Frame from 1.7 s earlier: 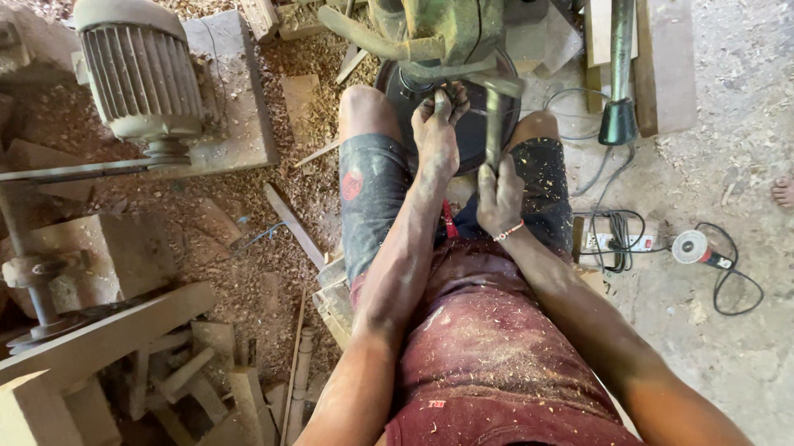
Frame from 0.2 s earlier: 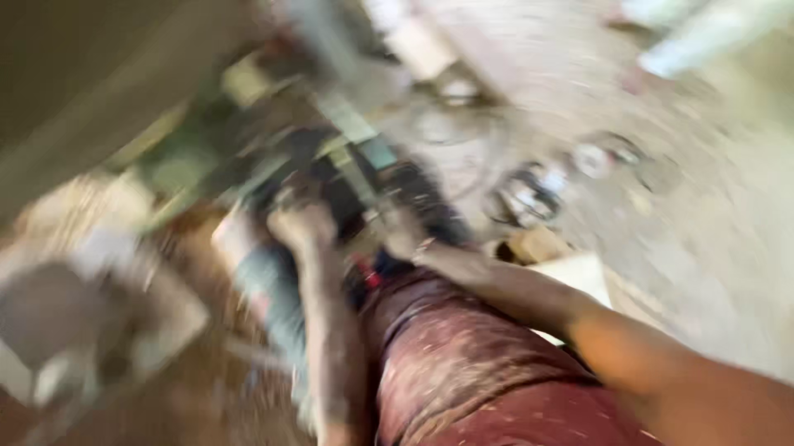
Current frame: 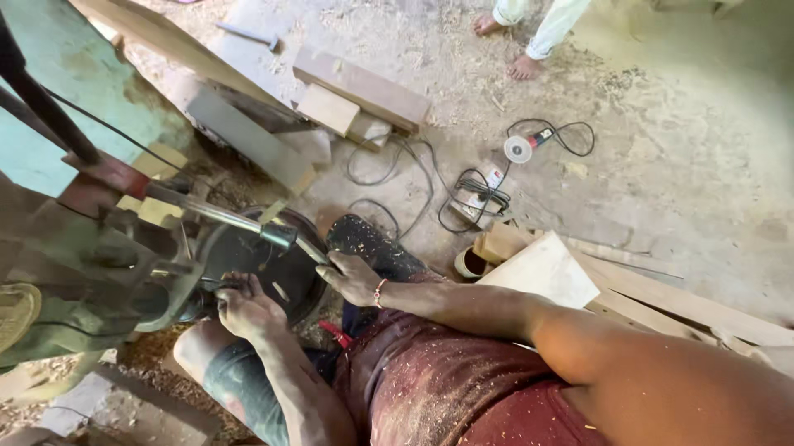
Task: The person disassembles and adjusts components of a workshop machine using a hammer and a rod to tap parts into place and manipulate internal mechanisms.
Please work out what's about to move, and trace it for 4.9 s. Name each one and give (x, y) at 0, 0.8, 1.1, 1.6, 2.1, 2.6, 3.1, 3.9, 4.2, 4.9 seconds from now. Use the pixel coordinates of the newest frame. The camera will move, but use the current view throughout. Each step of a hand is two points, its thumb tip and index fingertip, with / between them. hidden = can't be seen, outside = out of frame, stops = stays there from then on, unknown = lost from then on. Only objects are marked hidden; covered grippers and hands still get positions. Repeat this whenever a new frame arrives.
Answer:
small metal hammer: (310, 250) (325, 232) (327, 216) (296, 221) (301, 202) (276, 228) (237, 247) stops
chuck key with metal rod handle: (231, 282) (233, 264) (234, 258) (256, 253) (247, 284) (260, 276) (259, 273) (240, 274) (242, 270) (238, 266)
left hand: (220, 286)/(230, 276) (228, 275)/(230, 264) (230, 268)/(238, 256) (252, 266)/(258, 259) (247, 295)/(244, 291) (257, 283)/(269, 278) (261, 280)/(273, 284) (257, 269)/(263, 257) (259, 262)/(269, 254) (262, 260)/(257, 249)
right hand: (318, 270)/(330, 271) (324, 252)/(331, 259) (326, 242)/(334, 245) (308, 245)/(305, 245) (325, 218)/(334, 216) (297, 227)/(289, 212) (264, 274)/(259, 269) (252, 273)/(243, 269) (252, 265)/(240, 263) (235, 273)/(227, 271)

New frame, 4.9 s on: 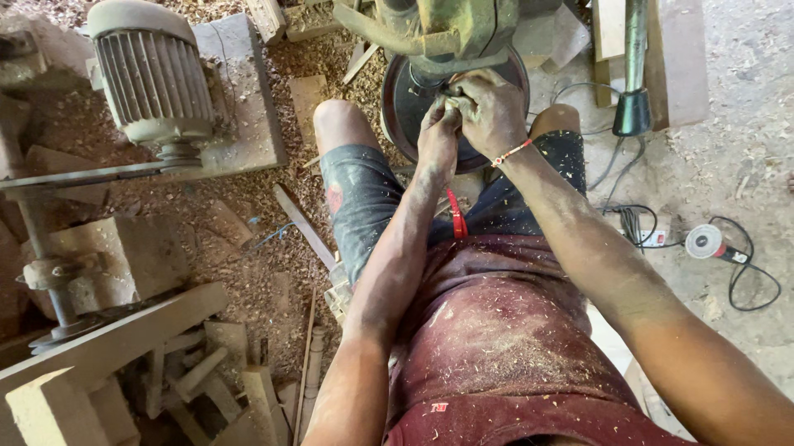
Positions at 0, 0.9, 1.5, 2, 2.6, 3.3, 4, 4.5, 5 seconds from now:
small metal hammer: (475, 76) (475, 76) (475, 76) (475, 76) (488, 96) (519, 158) (496, 111) (499, 131) (543, 97)
chuck key with metal rod handle: (448, 92) (448, 91) (455, 92) (454, 94) (447, 86) (448, 70) (443, 72) (444, 69) (450, 72)
left hand: (456, 106)/(462, 93) (453, 104)/(459, 91) (452, 103)/(457, 96) (444, 92)/(459, 88) (440, 89)/(460, 83) (441, 75)/(461, 68) (439, 77)/(458, 70) (441, 77)/(457, 74) (447, 80)/(461, 79)
right hand: (456, 97)/(454, 87) (463, 97)/(456, 88) (455, 96)/(457, 86) (489, 159)/(496, 143) (510, 127)/(518, 120) (561, 167)/(574, 167) (534, 122)/(542, 111) (537, 132)/(543, 122) (560, 134)/(552, 156)

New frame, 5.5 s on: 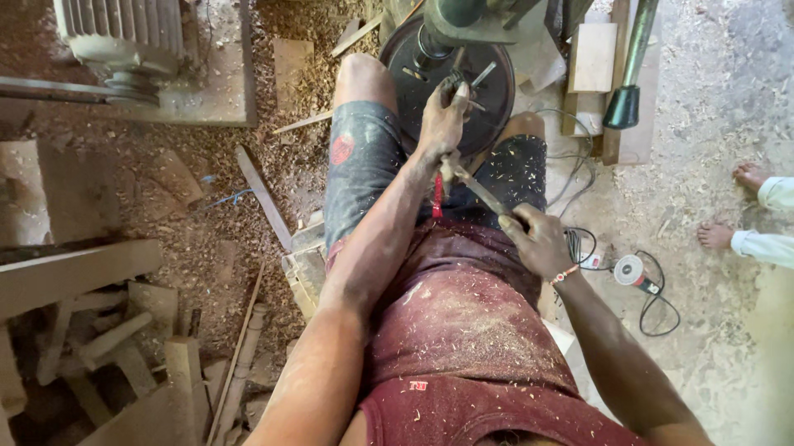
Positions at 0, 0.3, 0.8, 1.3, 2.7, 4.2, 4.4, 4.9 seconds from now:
small metal hammer: (484, 195) (501, 177) (505, 121) (482, 120) stops
chuck key with metal rod handle: (466, 82) (472, 83) (472, 86) (468, 79) (457, 71) stops
left hand: (464, 85)/(467, 90) (466, 87)/(466, 91) (469, 96)/(469, 100) (463, 87)/(468, 86) (462, 78)/(469, 71) (457, 76)/(465, 85) stops
right hand: (502, 219)/(512, 229) (519, 201)/(530, 204) (512, 166)/(517, 152) (484, 114)/(501, 86) (468, 78)/(470, 64) (465, 72)/(466, 64) stops

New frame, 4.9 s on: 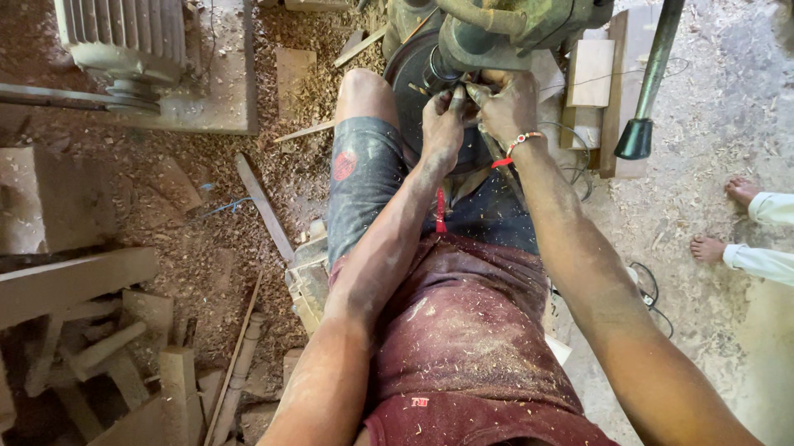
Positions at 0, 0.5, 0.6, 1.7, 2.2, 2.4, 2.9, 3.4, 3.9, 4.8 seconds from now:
left hand: (461, 89)/(472, 94) (460, 90)/(469, 90) (461, 89)/(470, 92) (467, 94)/(476, 93) (472, 105)/(475, 83) (472, 104)/(475, 82) (471, 106)/(476, 82) (468, 106)/(472, 83) stops
right hand: (471, 85)/(471, 79) (475, 84)/(479, 103) (472, 81)/(475, 92) (475, 89)/(483, 80) (474, 102)/(473, 91) (474, 100)/(474, 90) (469, 104)/(470, 96) (470, 100)/(470, 91) (472, 96)/(472, 88) (470, 96)/(474, 84)

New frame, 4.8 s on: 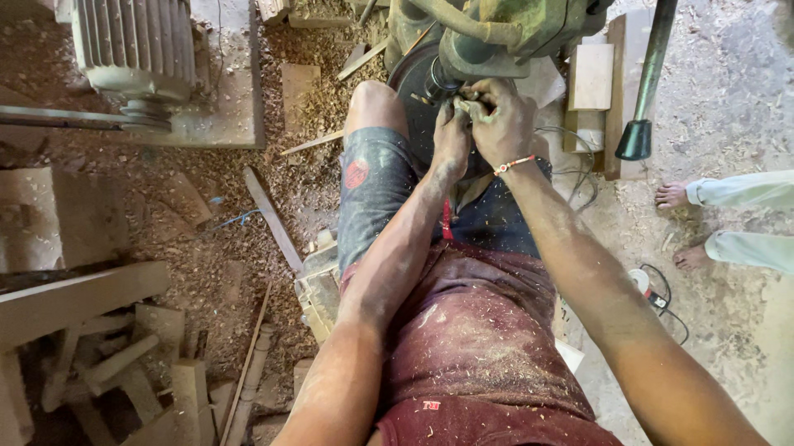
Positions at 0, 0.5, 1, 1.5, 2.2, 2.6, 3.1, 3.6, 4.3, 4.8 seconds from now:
small metal hammer: hidden (493, 154) (515, 174) (526, 163) (515, 130) (489, 126) (491, 123) (511, 150) (488, 124) (526, 127)
left hand: (465, 108)/(470, 92) (457, 98)/(471, 95) (455, 92)/(468, 89) (455, 94)/(468, 91) (455, 92)/(468, 91) (456, 92)/(469, 95) stops
right hand: (469, 101)/(473, 89) (496, 187)/(507, 173) (531, 200)/(538, 204) (543, 188)/(548, 179) (529, 169)/(533, 165) (494, 160)/(497, 163) (494, 164)/(491, 165) (498, 177)/(491, 175) (493, 165)/(485, 180) (519, 167)/(504, 186)

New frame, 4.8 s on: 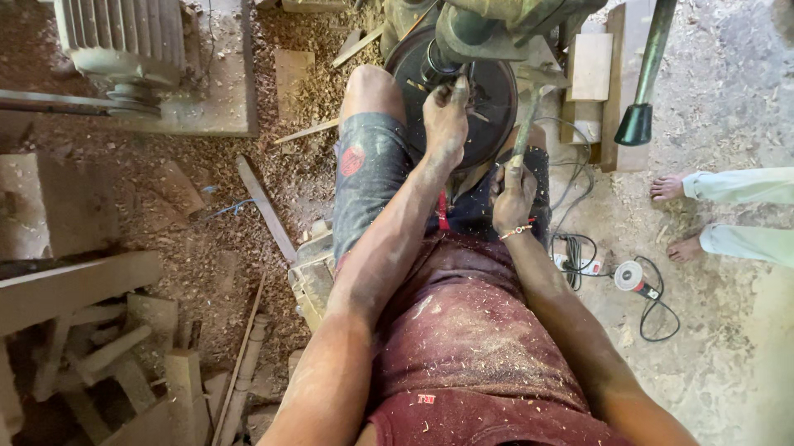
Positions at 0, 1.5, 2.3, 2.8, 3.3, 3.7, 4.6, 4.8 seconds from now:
small metal hammer: (526, 119) (541, 124) (534, 124) (500, 144) (488, 131) (497, 131) (508, 138) (503, 123)
right hand: (518, 160)/(502, 179) (531, 158)/(511, 177) (528, 159)/(506, 181) (500, 178)/(491, 191) (488, 165)/(485, 164) (490, 167)/(482, 169) (496, 169)/(488, 175) (496, 166)/(488, 174)

